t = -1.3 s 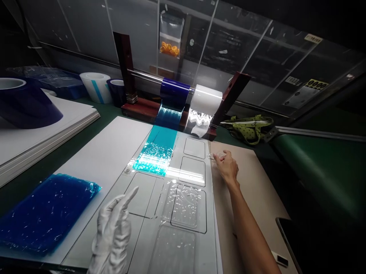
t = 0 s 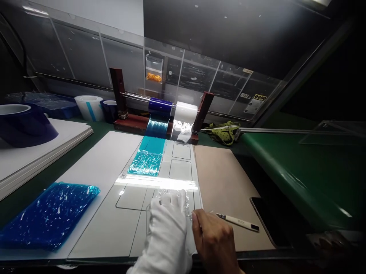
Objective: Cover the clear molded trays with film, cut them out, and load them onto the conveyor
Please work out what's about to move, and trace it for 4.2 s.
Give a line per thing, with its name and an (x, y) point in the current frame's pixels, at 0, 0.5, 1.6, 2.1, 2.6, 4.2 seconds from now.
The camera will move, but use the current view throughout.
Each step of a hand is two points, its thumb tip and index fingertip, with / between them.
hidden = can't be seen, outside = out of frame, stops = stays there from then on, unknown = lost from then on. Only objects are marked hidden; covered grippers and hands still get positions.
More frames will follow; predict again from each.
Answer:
craft knife with cream handle: (238, 222) (238, 222) (238, 222) (242, 220) (230, 222) (253, 261)
clear molded tray: (177, 221) (192, 231) hidden hidden hidden (196, 236)
curly clear plastic sprue: (207, 218) (211, 228) hidden hidden hidden hidden
left hand: (178, 237)/(178, 203) (200, 256)/(189, 196) unknown
right hand: (197, 214)/(195, 226) (212, 209)/(205, 227) unknown

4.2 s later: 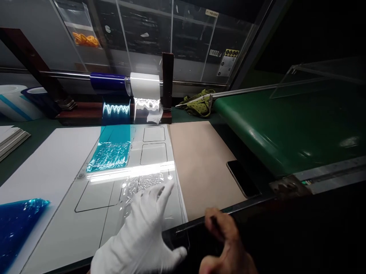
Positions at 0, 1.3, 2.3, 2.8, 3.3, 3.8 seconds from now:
clear molded tray: (163, 217) (152, 166) (151, 153) stops
left hand: (174, 230)/(173, 181) (101, 184)/(89, 172) unknown
right hand: (192, 258)/(202, 223) (166, 164)/(158, 137) (156, 159)/(145, 133) (152, 162)/(140, 133) (157, 156)/(148, 132) (156, 156)/(149, 132)

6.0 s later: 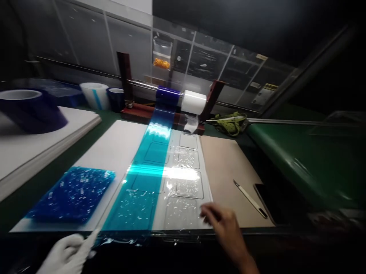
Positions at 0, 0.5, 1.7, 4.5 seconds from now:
craft knife with cream handle: (250, 199) (242, 187) (225, 196) (232, 181)
clear molded tray: (182, 214) (182, 214) (182, 214) (155, 171)
right hand: (203, 210)/(201, 217) (237, 183)/(233, 186) (209, 194)/(209, 199) (218, 179)/(218, 179)

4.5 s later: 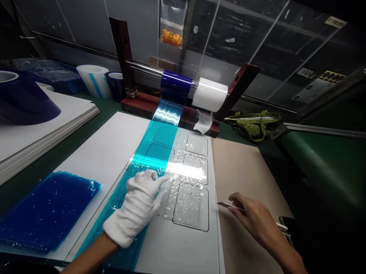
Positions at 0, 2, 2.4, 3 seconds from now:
craft knife with cream handle: (252, 216) hidden hidden (140, 206)
clear molded tray: (148, 186) (140, 186) stops
left hand: (166, 187)/(158, 184) (151, 127)/(143, 111) (107, 192)/(111, 189) (94, 226)/(88, 234)

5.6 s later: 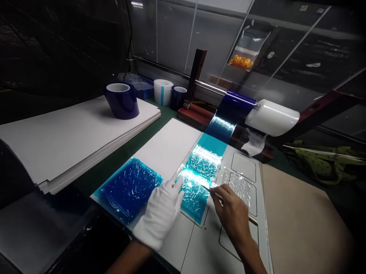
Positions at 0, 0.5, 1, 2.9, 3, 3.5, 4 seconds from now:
craft knife with cream handle: (224, 202) (206, 172) (243, 196) (239, 259) (237, 255) (263, 245) (282, 250)
clear molded tray: (192, 198) (192, 198) (192, 198) (134, 178) (134, 180) (139, 177) (139, 177)
left hand: (179, 190)/(181, 176) (184, 176)/(183, 168) (184, 175)/(184, 168) (121, 167)/(121, 162) (125, 168)/(125, 163) (163, 175)/(154, 153) (245, 217)/(247, 184)
right hand: (214, 192)/(210, 194) (196, 166)/(193, 170) (230, 187)/(226, 194) (230, 254)/(222, 241) (229, 252)/(221, 235) (260, 241)/(252, 231) (269, 228)/(262, 228)

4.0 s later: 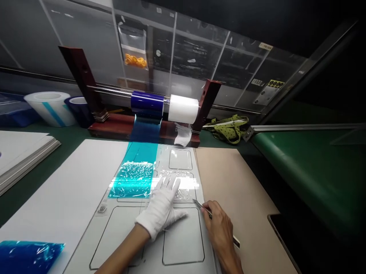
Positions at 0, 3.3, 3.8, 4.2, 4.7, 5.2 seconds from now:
craft knife with cream handle: (216, 222) (243, 215) (243, 215) hidden hidden hidden
right hand: (206, 208)/(202, 211) outside unknown

